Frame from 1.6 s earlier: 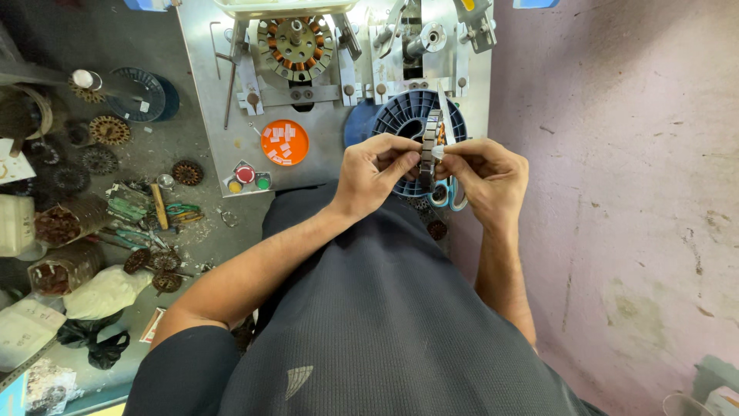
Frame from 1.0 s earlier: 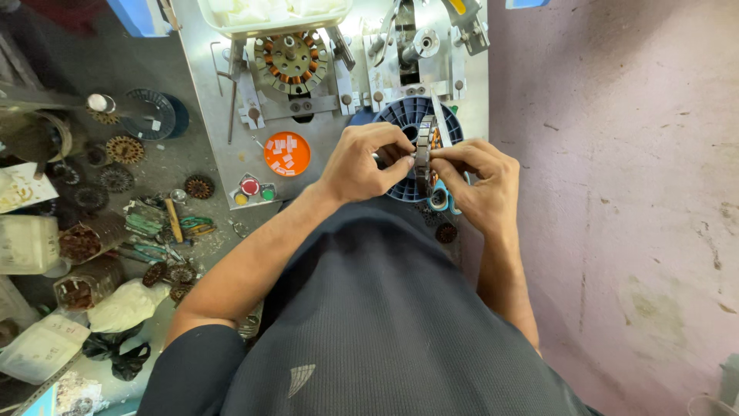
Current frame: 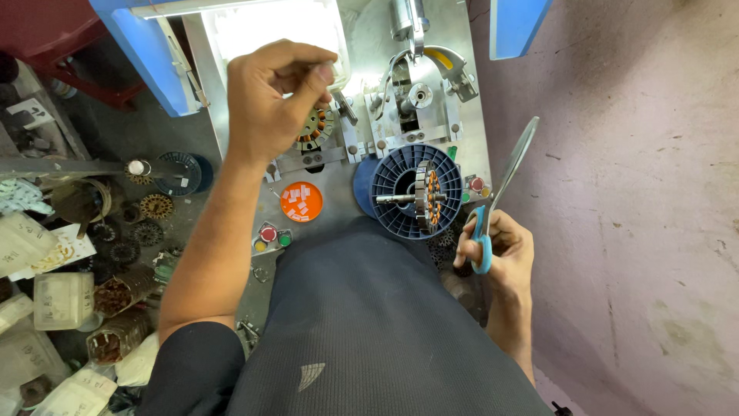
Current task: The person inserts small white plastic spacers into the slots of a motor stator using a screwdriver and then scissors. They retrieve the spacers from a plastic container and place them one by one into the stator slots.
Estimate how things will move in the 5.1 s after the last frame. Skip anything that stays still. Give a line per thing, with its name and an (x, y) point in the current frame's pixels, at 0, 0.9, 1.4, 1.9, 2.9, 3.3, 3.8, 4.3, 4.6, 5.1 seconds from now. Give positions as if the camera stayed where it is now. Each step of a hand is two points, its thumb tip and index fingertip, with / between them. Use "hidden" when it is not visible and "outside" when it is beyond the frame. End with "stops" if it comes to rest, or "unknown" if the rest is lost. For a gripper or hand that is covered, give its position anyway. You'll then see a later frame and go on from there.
blue-handled scissors: (494, 199) (423, 205) (474, 194) (430, 188) stops
copper-wound stator with shaft: (426, 196) (426, 196) (426, 196) (426, 196) (426, 196) (409, 214) (407, 210) (405, 211) stops
small white plastic spacer: (331, 68) (401, 124) (409, 135) (446, 199) (428, 234) (425, 187) (422, 197) (425, 198) hidden hidden
left hand: (329, 67)/(332, 64) (409, 122)/(400, 91) (418, 140)/(416, 126) (435, 200)/(437, 197) (421, 245)/(415, 247) (426, 245)/(420, 160) (430, 240)/(419, 172) (406, 200)/(408, 192) stops
right hand: (463, 242)/(466, 223) (410, 257)/(412, 233) (459, 226)/(470, 214) (461, 217)/(467, 208) (433, 236)/(434, 224) (428, 192)/(431, 180) (428, 197)/(425, 192) (432, 201)/(433, 192) (424, 200)/(428, 195) (427, 205)/(428, 200)

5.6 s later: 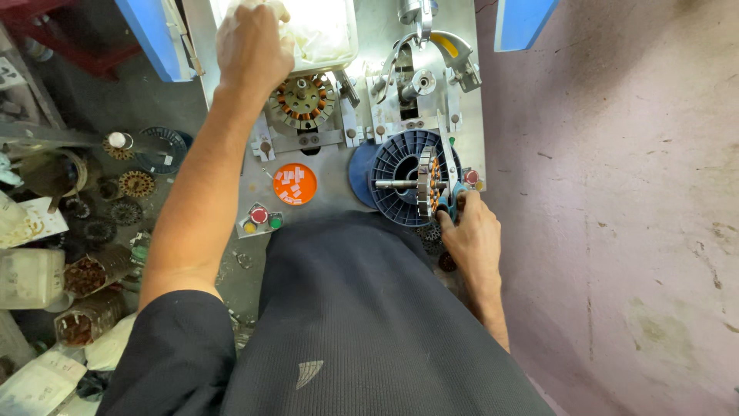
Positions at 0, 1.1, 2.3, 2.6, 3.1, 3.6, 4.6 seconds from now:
blue-handled scissors: (453, 179) (470, 192) (414, 198) (416, 197) (436, 198) (434, 176) (431, 161)
small white plastic spacer: hidden (284, 18) (396, 122) (396, 124) (402, 133) (428, 173) (431, 202)
left hand: (289, 36)/(285, 14) outside/(285, 14) (404, 121)/(404, 111) (403, 123)/(403, 113) (410, 131)/(409, 122) (426, 167)/(425, 171) (421, 207)/(424, 202)
right hand: (441, 212)/(460, 200) (458, 224)/(463, 214) (401, 253)/(404, 235) (402, 253)/(405, 234) (419, 245)/(421, 226) (434, 204)/(441, 190) (434, 204)/(437, 202)

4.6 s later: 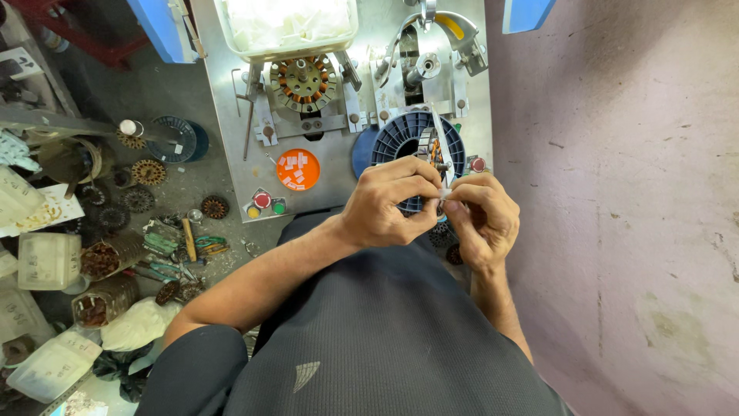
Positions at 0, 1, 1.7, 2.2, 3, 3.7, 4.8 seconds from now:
blue-handled scissors: (447, 163) (447, 163) (447, 163) (447, 163) (447, 163) (458, 168) (471, 179)
copper-wound stator with shaft: (428, 147) (430, 169) (427, 165) (426, 166) (431, 167) (438, 170) (438, 170)
small white plastic spacer: (445, 194) (436, 164) (434, 167) hidden hidden hidden hidden
left hand: (434, 200)/(437, 195) (437, 210)/(436, 134) (414, 170)/(416, 157) (413, 173)/(414, 166) (421, 176)/(420, 171) (312, 11)/(303, 6) (288, 3)/(270, 0)
right hand: (448, 197)/(451, 194) (441, 167)/(440, 160) (441, 167)/(442, 158) (431, 170)/(433, 162) (437, 174)/(439, 167) (457, 207)/(474, 198) (460, 218)/(466, 206)

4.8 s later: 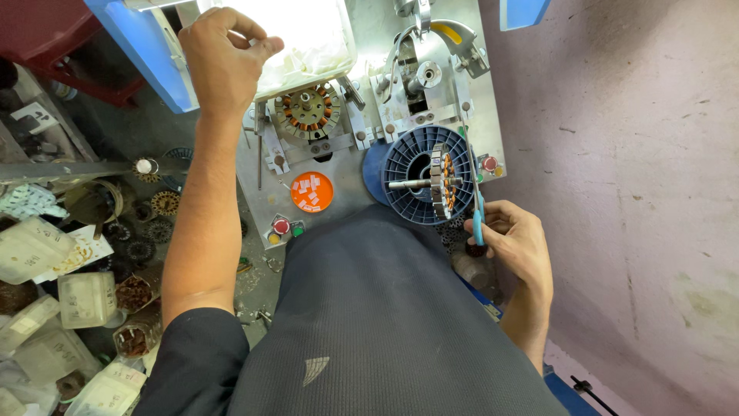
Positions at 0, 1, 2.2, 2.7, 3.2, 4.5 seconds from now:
blue-handled scissors: (476, 187) (429, 190) (445, 160) stops
copper-wound stator with shaft: (442, 181) (442, 181) (442, 181) (442, 181) (442, 181) (432, 169)
small white plastic spacer: hidden (403, 110) (447, 182) (466, 192) (455, 202) (436, 177)
left hand: (279, 38)/(261, 39) (409, 111)/(406, 98) (447, 189)/(452, 180) (457, 195)/(460, 190) (447, 204)/(447, 200) (429, 201)/(421, 167)
right hand: (470, 224)/(475, 211) (417, 245)/(424, 227) (456, 202)/(462, 196) (471, 197)/(475, 194) (458, 199)/(465, 197) (439, 179)/(442, 172)

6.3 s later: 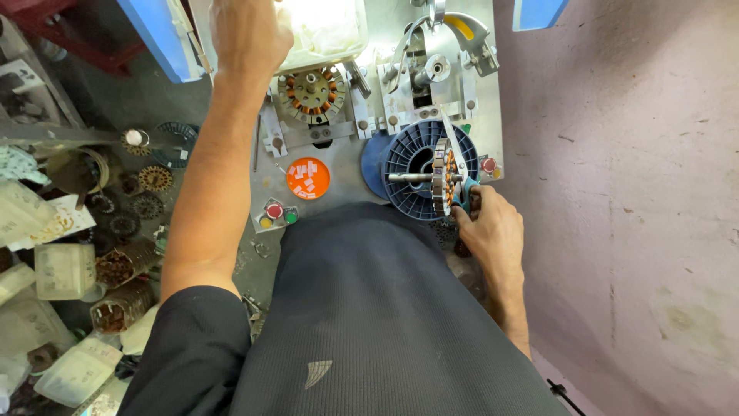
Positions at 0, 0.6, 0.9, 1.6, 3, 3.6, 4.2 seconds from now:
blue-handled scissors: (462, 170) (492, 180) (469, 208) (427, 225) (446, 177) stops
small white plastic spacer: hidden hidden (371, 90) (401, 150) (446, 209) (450, 214) (435, 224)
left hand: (280, 11)/(269, 2) (294, 20)/(286, 22) (382, 94)/(365, 73) (409, 155)/(401, 144) (436, 209)/(440, 202) (439, 216)/(440, 209) (428, 225)/(430, 222)
right hand: (456, 209)/(474, 193) (470, 218)/(479, 202) (453, 264)/(437, 231) (418, 270)/(420, 245) (451, 210)/(453, 202) (456, 214)/(463, 206) (438, 224)/(443, 219)

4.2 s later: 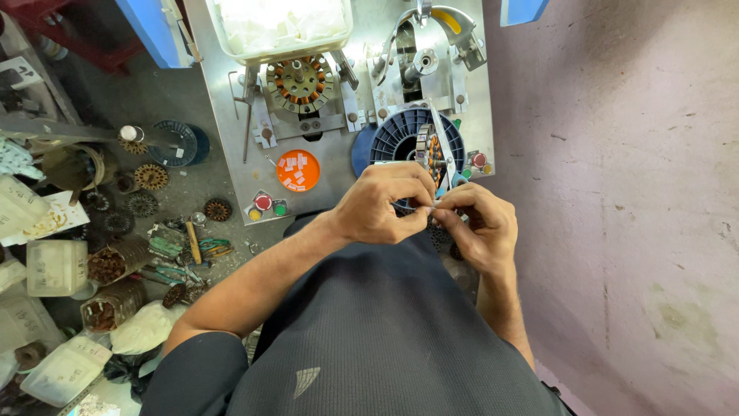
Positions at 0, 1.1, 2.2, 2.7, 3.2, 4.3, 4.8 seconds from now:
blue-handled scissors: (449, 164) (449, 164) (449, 164) (454, 172) (458, 181) (448, 188) (427, 189)
copper-wound stator with shaft: (427, 153) (426, 158) (421, 165) (429, 170) stops
small white plastic spacer: (433, 208) (432, 163) hidden hidden hidden hidden hidden
left hand: (426, 207)/(427, 204) (432, 197)/(422, 131) (413, 169)/(411, 164) (286, 20)/outside (281, 18)/(270, 0) (422, 118)/(427, 103) (421, 108)/(422, 94)
right hand: (435, 209)/(440, 203) (434, 166)/(435, 155) (439, 171)/(439, 162) (447, 210)/(466, 194) (456, 215)/(467, 201) (421, 244)/(418, 213) (406, 243)/(410, 220)

